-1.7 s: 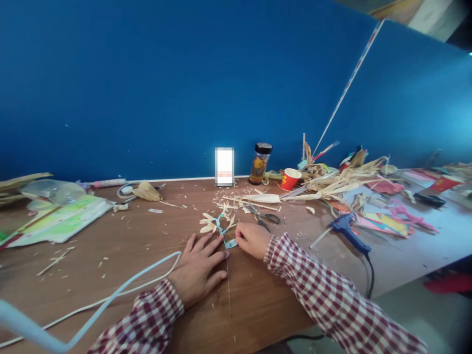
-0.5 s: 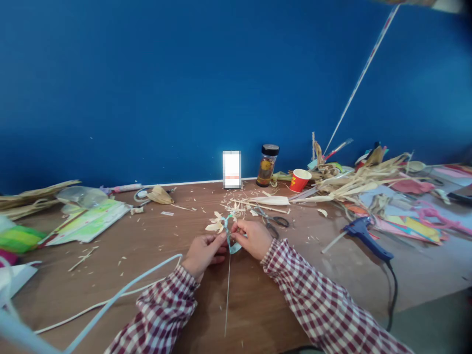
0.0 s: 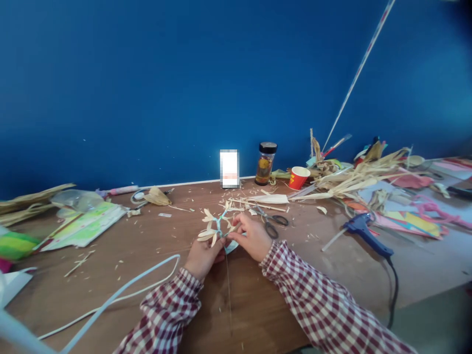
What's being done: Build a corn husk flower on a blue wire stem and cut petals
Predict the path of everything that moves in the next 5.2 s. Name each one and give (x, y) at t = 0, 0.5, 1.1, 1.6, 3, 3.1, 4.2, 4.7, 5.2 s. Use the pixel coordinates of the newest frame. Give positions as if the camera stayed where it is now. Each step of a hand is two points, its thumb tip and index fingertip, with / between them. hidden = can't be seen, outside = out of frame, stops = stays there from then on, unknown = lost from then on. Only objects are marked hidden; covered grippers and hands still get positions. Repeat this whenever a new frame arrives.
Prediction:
corn husk flower on blue-wrapped wire stem: (220, 228) (218, 226) (217, 230) (216, 227) (205, 223) (205, 223) (207, 223) (204, 224) (203, 225)
left hand: (231, 238)/(225, 242) (229, 237)/(223, 243) (229, 236)/(222, 245) (223, 233)/(217, 236) (213, 226)/(210, 232) (214, 227)/(210, 232) (217, 230)/(214, 228) (216, 228)/(215, 224) (214, 227)/(210, 222)
right hand: (230, 234)/(232, 226) (228, 242)/(230, 229) (225, 250)/(235, 242) (220, 262)/(224, 257) (230, 244)/(233, 222) (221, 254)/(227, 228) (232, 228)/(234, 232) (227, 237)/(227, 240) (224, 239)/(223, 239)

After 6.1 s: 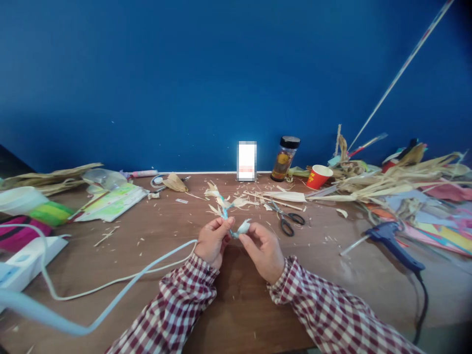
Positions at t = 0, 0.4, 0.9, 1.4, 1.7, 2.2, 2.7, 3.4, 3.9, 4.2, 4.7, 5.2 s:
corn husk flower on blue-wrapped wire stem: (225, 213) (222, 213) (222, 214) (224, 213) (224, 214) (224, 216) (227, 215) (240, 214) (237, 213) stops
left hand: (235, 218)/(229, 225) (234, 217)/(229, 221) (237, 219)/(233, 225) (236, 220)/(231, 222) (236, 221)/(232, 225) (236, 220)/(230, 225) (240, 224)/(234, 225) (247, 229)/(247, 225) (243, 228)/(244, 225) (239, 224)/(241, 219) (239, 221)/(240, 222) (246, 229)/(242, 230)
right hand: (241, 236)/(239, 236) (243, 233)/(241, 233) (245, 229)/(244, 230) (244, 230)/(244, 233) (243, 233)/(240, 231) (243, 233)/(240, 234) (238, 238)/(244, 233) (246, 229)/(252, 226) stops

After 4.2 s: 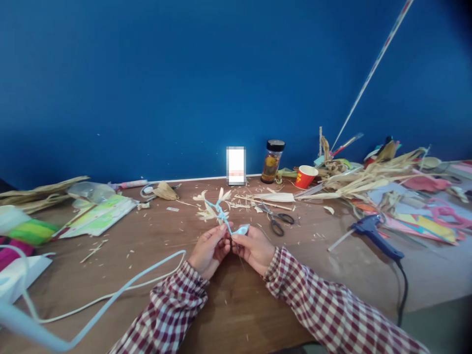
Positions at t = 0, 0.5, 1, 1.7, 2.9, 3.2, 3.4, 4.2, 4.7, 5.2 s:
corn husk flower on blue-wrapped wire stem: (224, 218) (221, 217) (224, 217) (222, 219) (228, 235) stops
left hand: (228, 228)/(231, 223) (227, 226)/(230, 226) (235, 233)/(232, 233) (234, 233)/(230, 234) (235, 263)/(237, 263) (235, 268)/(240, 259) (239, 274)/(244, 255) (247, 288)/(245, 259) (248, 288)/(244, 259) (245, 298)/(243, 264)
right hand: (232, 235)/(237, 232) (232, 236)/(239, 230) (233, 234)/(240, 230) (236, 229)/(237, 232) (240, 251)/(241, 239) (249, 252)/(246, 241) (253, 249)/(251, 242) (250, 251)/(249, 245) (240, 251)/(228, 247) (238, 252)/(228, 248)

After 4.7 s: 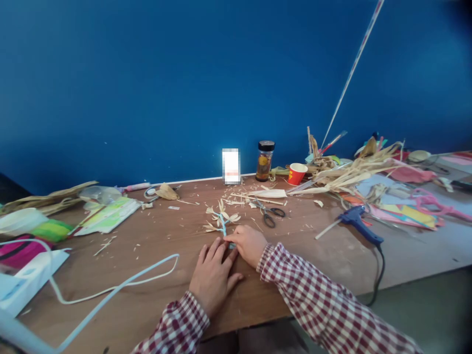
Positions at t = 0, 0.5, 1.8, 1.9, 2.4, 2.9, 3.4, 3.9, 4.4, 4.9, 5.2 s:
blue hot glue gun: (355, 217) (355, 217) (356, 218) (355, 218) (381, 204) (375, 198) (266, 238) (249, 237) stops
left hand: (241, 273)/(239, 249) (238, 281)/(237, 252) (234, 289)/(233, 260) stops
right hand: (235, 241)/(224, 239) (233, 243)/(224, 240) (361, 230)/(368, 222) (364, 231)/(369, 224) (393, 221)/(392, 212) (381, 210)/(374, 211) (276, 240)/(273, 259) (256, 239)/(254, 255) (256, 242)/(258, 259) (254, 245)/(259, 263) (255, 244)/(259, 263)

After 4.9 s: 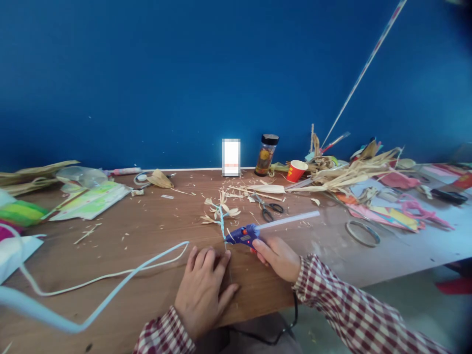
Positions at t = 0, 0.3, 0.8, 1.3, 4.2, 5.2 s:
blue hot glue gun: (246, 235) (249, 234) (256, 231) (248, 233) (269, 211) (247, 239)
right hand: (255, 239)/(258, 258) (257, 239)/(259, 258) (263, 236)/(267, 258) (256, 236)/(262, 255) (275, 218)/(274, 234) (257, 242)/(257, 260)

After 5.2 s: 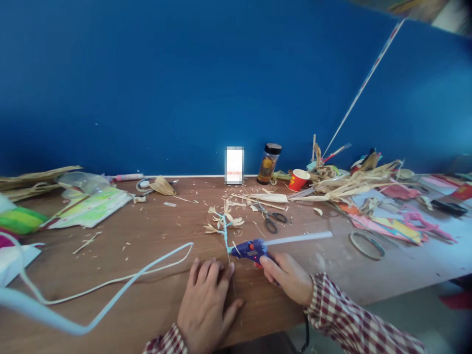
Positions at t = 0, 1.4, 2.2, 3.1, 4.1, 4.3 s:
blue hot glue gun: (252, 251) (257, 245) (259, 249) (255, 246) (355, 235) (368, 240)
right hand: (263, 255)/(263, 274) (265, 250)/(270, 271) (269, 254)/(272, 275) (263, 252)/(265, 269) (363, 250)/(362, 239) (374, 253)/(376, 245)

